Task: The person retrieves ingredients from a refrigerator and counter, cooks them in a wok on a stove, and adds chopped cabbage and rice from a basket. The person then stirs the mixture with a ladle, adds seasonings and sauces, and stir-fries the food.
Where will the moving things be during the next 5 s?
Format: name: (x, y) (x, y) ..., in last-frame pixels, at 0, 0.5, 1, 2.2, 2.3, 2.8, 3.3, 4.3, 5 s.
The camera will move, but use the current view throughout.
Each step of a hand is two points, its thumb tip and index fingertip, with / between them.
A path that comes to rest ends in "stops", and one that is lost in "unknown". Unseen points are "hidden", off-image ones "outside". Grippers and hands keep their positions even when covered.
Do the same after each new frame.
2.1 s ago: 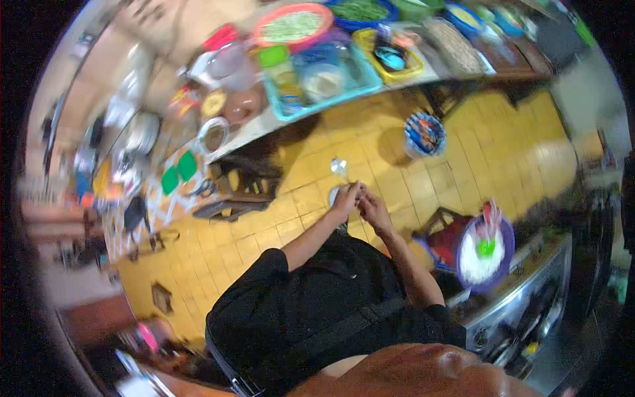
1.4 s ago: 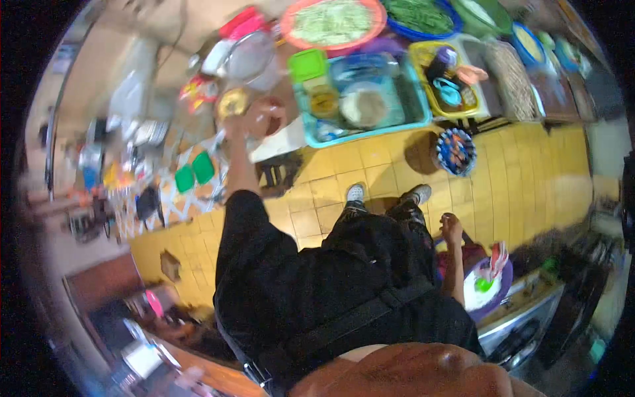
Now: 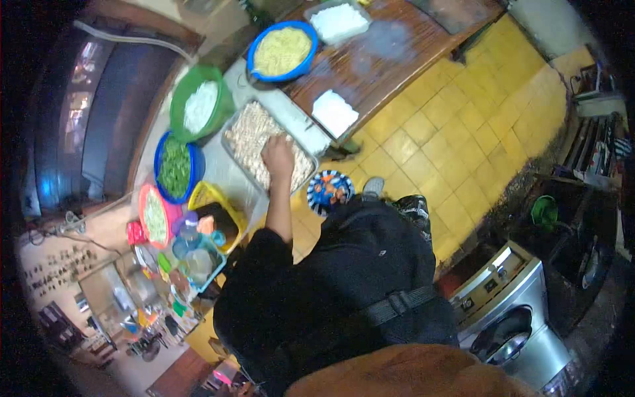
left hand: (288, 139)/(286, 135) (484, 3)/outside unknown
right hand: (431, 273)/(429, 275) (517, 161)/(515, 164) (532, 25)/(529, 25) (559, 35)/(559, 37) (561, 37)/(561, 39) (563, 38)/(563, 40) (562, 36)/(562, 39) (556, 31)/(558, 33) (505, 0)/outside

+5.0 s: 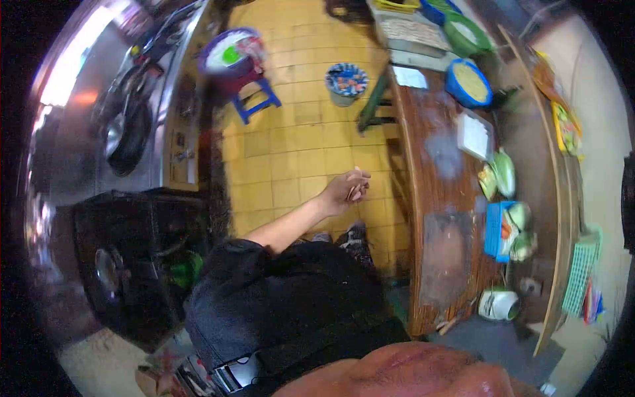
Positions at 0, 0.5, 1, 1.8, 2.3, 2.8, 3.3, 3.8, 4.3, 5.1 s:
handful of raw meat pieces: (357, 189) (386, 111) (338, 43) outside outside (156, 35) (155, 46) stops
left hand: (365, 180)/(368, 177) (387, 81)/(385, 72) (341, 15)/(337, 11) outside (210, 16)/(209, 19) (194, 23)/(194, 27) (193, 26)/(193, 29) (200, 24)/(201, 28) (227, 10)/(229, 12) (235, 7)/(240, 10)
right hand: (443, 316)/(446, 320) (395, 84)/(379, 79) (334, 20)/(325, 21) outside outside (146, 21)/(147, 22) (149, 16)/(149, 18) (146, 8)/(147, 11) outside outside

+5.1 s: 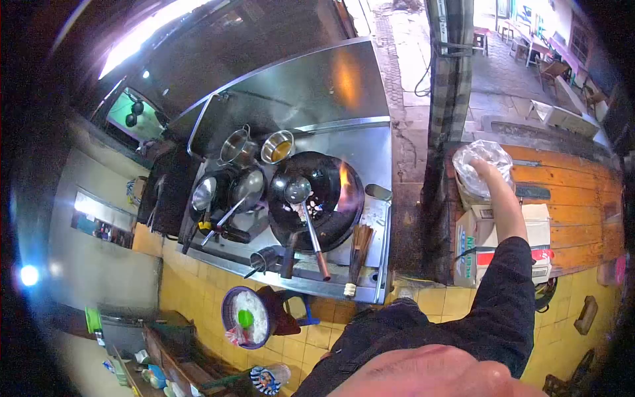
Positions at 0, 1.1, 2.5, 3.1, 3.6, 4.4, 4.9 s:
brown egg: hidden hidden (481, 190) (311, 286) (313, 263) (277, 194) (288, 182)
left hand: (335, 341)/(336, 344) (339, 342)/(340, 346) (320, 336)/(323, 334) (291, 365)/(294, 364) (291, 361)/(295, 361) (291, 353)/(295, 354) (297, 366)/(301, 365)
right hand: (468, 163)/(470, 164) (481, 151)/(480, 152) (479, 191)/(478, 186) (308, 277)/(305, 279) (307, 265)/(313, 261) (273, 196)/(278, 190) (285, 191)/(283, 183)

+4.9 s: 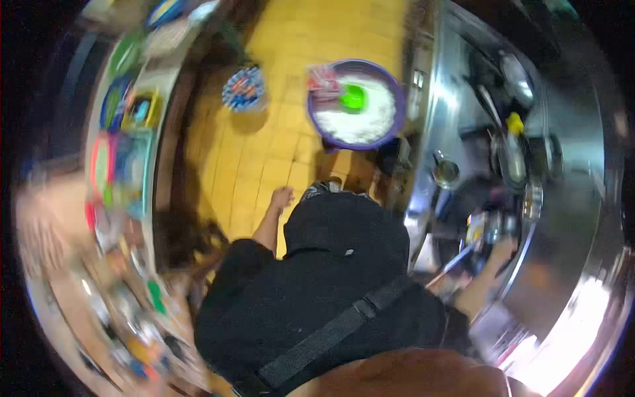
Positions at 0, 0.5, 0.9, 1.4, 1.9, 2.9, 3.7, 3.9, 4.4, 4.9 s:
brown egg: (507, 243) (302, 55) hidden hidden hidden hidden hidden hidden hidden hidden
metal ladle with wooden handle: (458, 258) (460, 257) (462, 256) (464, 255) (471, 275) (477, 272) (474, 277) (482, 274) (465, 267) hidden
left hand: (291, 186)/(292, 189) (276, 211)/(278, 215) (268, 212)/(271, 214) (279, 168)/(280, 171) (340, 164)/(341, 163) (346, 166)/(347, 165) (336, 167)/(335, 167) (333, 174)/(332, 174) (304, 175)/(304, 174) (199, 240)/(201, 240)
right hand: (502, 234)/(509, 235) (327, 53)/(342, 43) (396, 143)/(401, 143) (443, 271)/(443, 270) (441, 302)/(450, 300) (455, 308)/(463, 302) (454, 310)/(465, 304) (455, 300)/(464, 297) (443, 283)/(447, 284) (366, 146)/(378, 141)

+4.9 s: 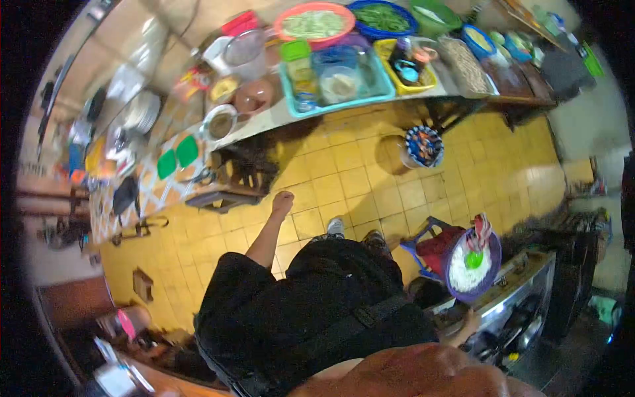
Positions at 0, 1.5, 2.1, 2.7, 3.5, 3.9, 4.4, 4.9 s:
metal ladle with wooden handle: hidden hidden hidden hidden (417, 386) (423, 391) outside outside
handful of chopped cabbage: hidden (320, 21) (354, 1) (510, 329) (435, 393) (432, 390) stops
left hand: (295, 194)/(295, 194) (276, 198)/(272, 200) (251, 191)/(255, 191) (286, 177)/(287, 180) (392, 246)/(391, 245) (436, 257)/(433, 256) (479, 260)/(488, 251) (468, 240)/(473, 238)
right hand: (471, 306)/(475, 308) (311, 24)/(311, 12) outside (514, 342)/(524, 331) outside (419, 388)/(419, 384) outside (417, 394)/(414, 396)

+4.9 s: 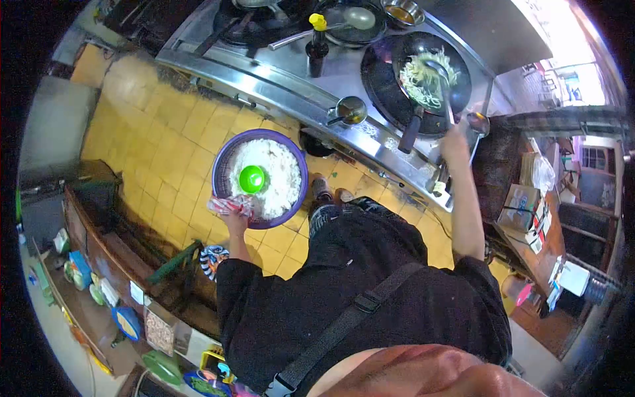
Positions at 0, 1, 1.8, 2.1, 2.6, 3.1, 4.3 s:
metal ladle with wooden handle: (446, 102) (445, 98) (432, 103) (447, 119) (428, 129) (428, 129) hidden
small green plastic bowl: (252, 179) (250, 178) (253, 180) (251, 175) (312, 160) (373, 179) (249, 145)
left hand: (243, 205)/(235, 197) (251, 188)/(244, 184) (267, 185)/(263, 184) (261, 182)/(261, 183) (313, 183)/(310, 178) (277, 154)/(273, 146) (272, 210)/(256, 224)
right hand: (449, 135)/(453, 131) (469, 136)/(468, 133) (442, 140)/(445, 136) (448, 143)/(446, 151) (320, 163)/(322, 154) (377, 180)/(375, 168) (253, 146)/(239, 139)

